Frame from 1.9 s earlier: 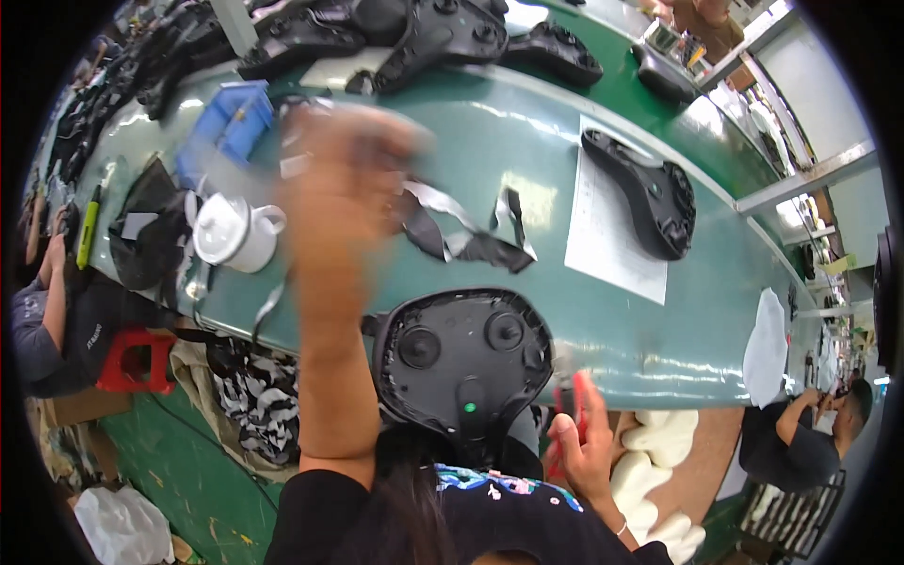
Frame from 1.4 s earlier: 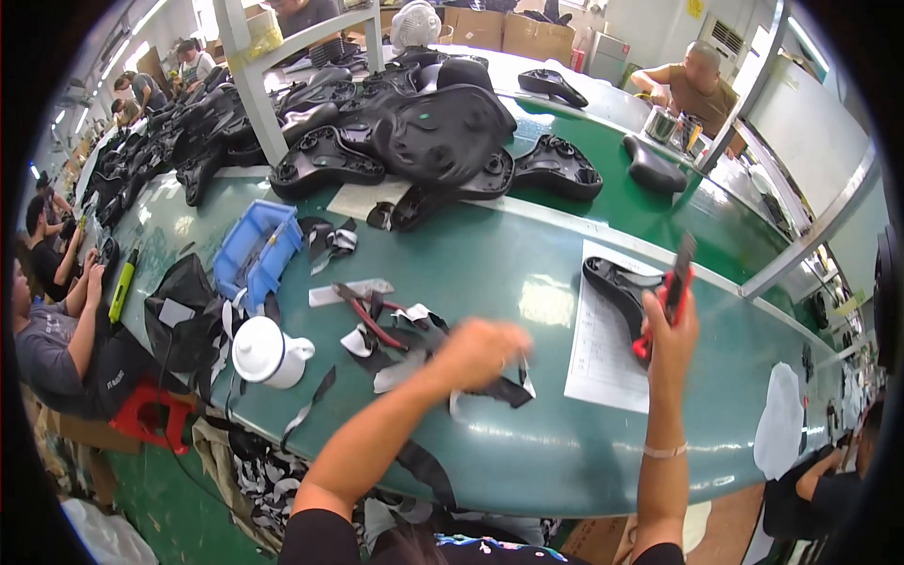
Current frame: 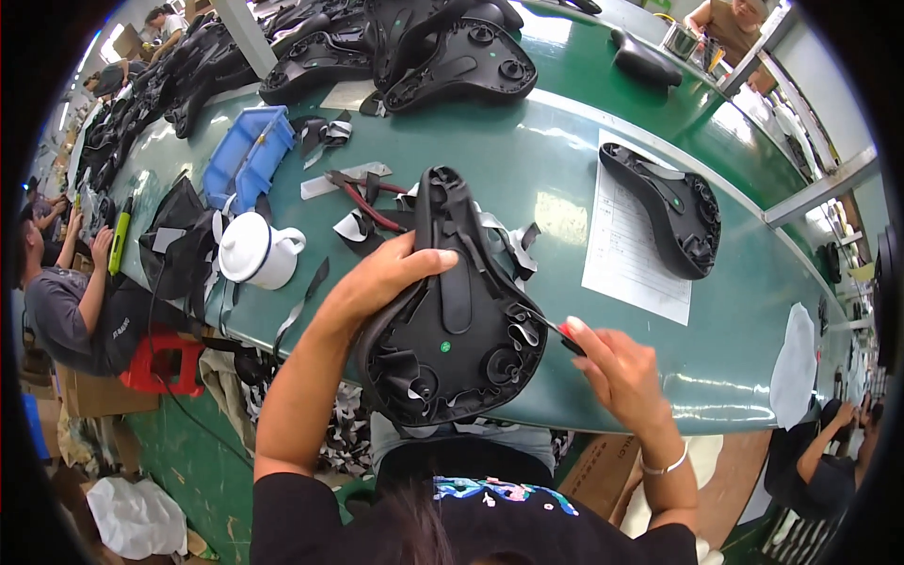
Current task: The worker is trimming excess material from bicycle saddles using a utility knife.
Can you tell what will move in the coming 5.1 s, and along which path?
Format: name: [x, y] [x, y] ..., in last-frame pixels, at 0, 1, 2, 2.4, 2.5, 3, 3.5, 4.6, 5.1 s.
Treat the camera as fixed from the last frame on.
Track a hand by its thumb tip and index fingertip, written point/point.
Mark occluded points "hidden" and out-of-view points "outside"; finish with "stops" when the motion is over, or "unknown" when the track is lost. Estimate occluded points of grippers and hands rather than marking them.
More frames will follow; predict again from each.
red utility knife: [571, 338] [630, 292] [535, 387] [541, 363] [547, 355] [578, 375] [603, 347] [753, 305] [653, 136]
black bicycle saddle: [449, 322] [437, 352] [445, 307] [445, 307] [445, 307] [445, 307] [491, 367] [460, 315] outside
black and white trim strip: hidden [561, 322] [394, 247] [462, 216] [451, 215] [192, 303] [365, 308] hidden hidden
left hand: [450, 252]/[462, 250] [386, 315]/[351, 290] [364, 224]/[401, 270] [460, 207]/[443, 232] [440, 190]/[448, 211] [237, 260]/[261, 278] [462, 382]/[443, 346] [410, 295]/[427, 275] [553, 184]/[554, 190]
right hand: [579, 356]/[572, 317] [583, 307]/[608, 264] [540, 410]/[552, 359] [556, 379]/[554, 335] [568, 374]/[559, 330] [594, 400]/[572, 361] [603, 362]/[589, 319] [727, 304]/[744, 297] [641, 146]/[646, 142]

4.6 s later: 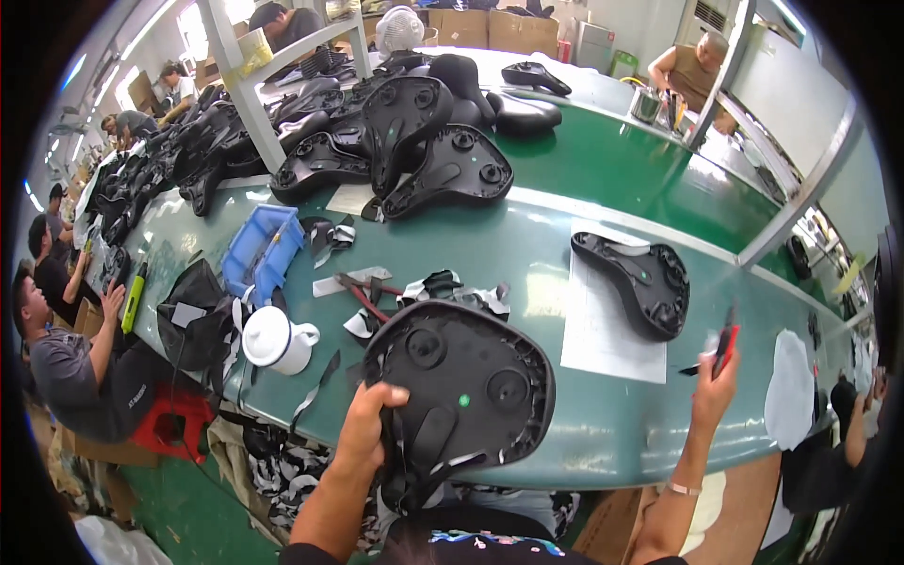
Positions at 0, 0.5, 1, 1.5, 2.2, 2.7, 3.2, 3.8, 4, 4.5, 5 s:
red utility knife: [725, 346] [614, 215] [543, 116] [599, 212] [565, 397] [537, 445] [456, 412] [344, 405] [336, 403] [339, 402] [343, 404]
black bicycle saddle: [455, 395] [393, 74] [370, 182] stops
black bicycle saddle: [524, 116] [524, 116] [522, 106] [573, 165] [455, 385] [453, 409] [423, 422] stops
red-handled pliers: [367, 297] [367, 297] [367, 297] [367, 297] [367, 297] [367, 297] [367, 297] [378, 259] [380, 320] [381, 359] [383, 363]
left hand: [409, 379]/[423, 362] [526, 276]/[530, 279] [539, 322]/[539, 316] [507, 271]/[515, 267] [468, 323]/[466, 318] [430, 348]/[427, 342] [424, 405]/[415, 374] [342, 397]/[360, 390] [336, 401]/[353, 391] [339, 404]/[355, 392] [342, 407]/[361, 396]
right hand: [699, 352]/[716, 341] [604, 227]/[609, 221] [522, 116]/[528, 113] [581, 231]/[584, 208] [581, 409]/[570, 372] [537, 474]/[545, 431] [451, 433]/[450, 372] [387, 285]/[402, 277] [390, 342]/[406, 328] [397, 384]/[402, 367] [399, 388]/[413, 374]

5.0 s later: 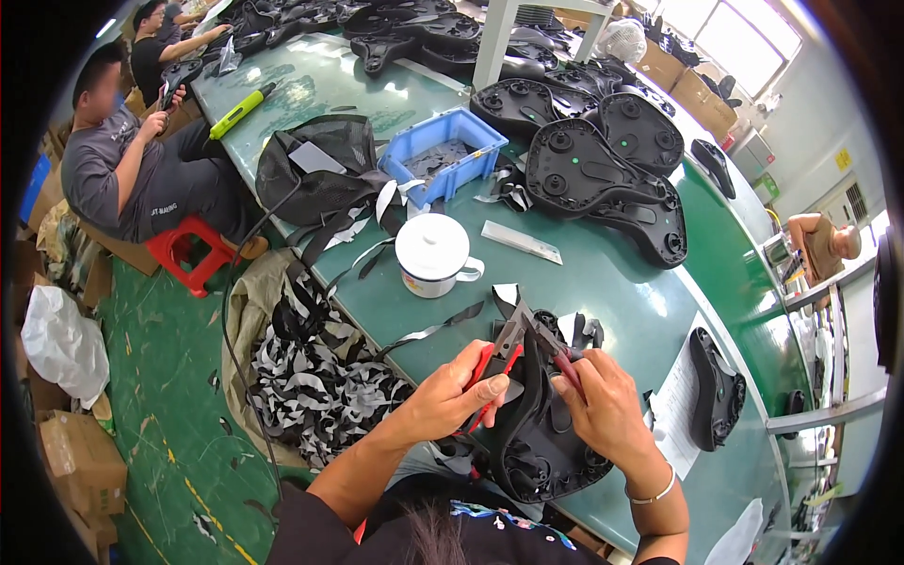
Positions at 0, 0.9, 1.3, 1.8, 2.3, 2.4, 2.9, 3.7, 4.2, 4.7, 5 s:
red utility knife: [494, 370] [484, 385] [491, 383] [672, 445] [620, 451] [618, 451] [606, 482] [627, 453] [638, 457] [610, 492] [611, 490]
black bicycle saddle: [545, 431] [545, 431] [545, 431] [553, 447] [556, 444] [558, 445] [577, 440] [579, 426] [567, 433] [549, 475] [549, 475]
red-handled pliers: [559, 355] [494, 181] [587, 303] [606, 331] stops
black and white trim strip: hidden hidden hidden hidden hidden hidden [586, 418] hidden hidden [602, 424] [620, 435]
left hand: [506, 378]/[507, 369] [492, 390]/[497, 384] [504, 371]/[511, 366] [617, 417]/[592, 403] [596, 433]/[574, 431] [595, 431]/[572, 430] [585, 392]/[572, 395] [622, 407]/[621, 395] [593, 342]/[586, 366] [553, 296]/[540, 348] [632, 430]/[626, 439]
right hand: [557, 384]/[577, 379] [496, 203]/[509, 203] [586, 318]/[598, 308] [675, 446]/[667, 424] [615, 470]/[633, 435] [616, 473]/[627, 437] [600, 504]/[624, 468] [627, 472]/[636, 439] [641, 475]/[643, 444] [614, 516]/[618, 480] [614, 513]/[621, 475]

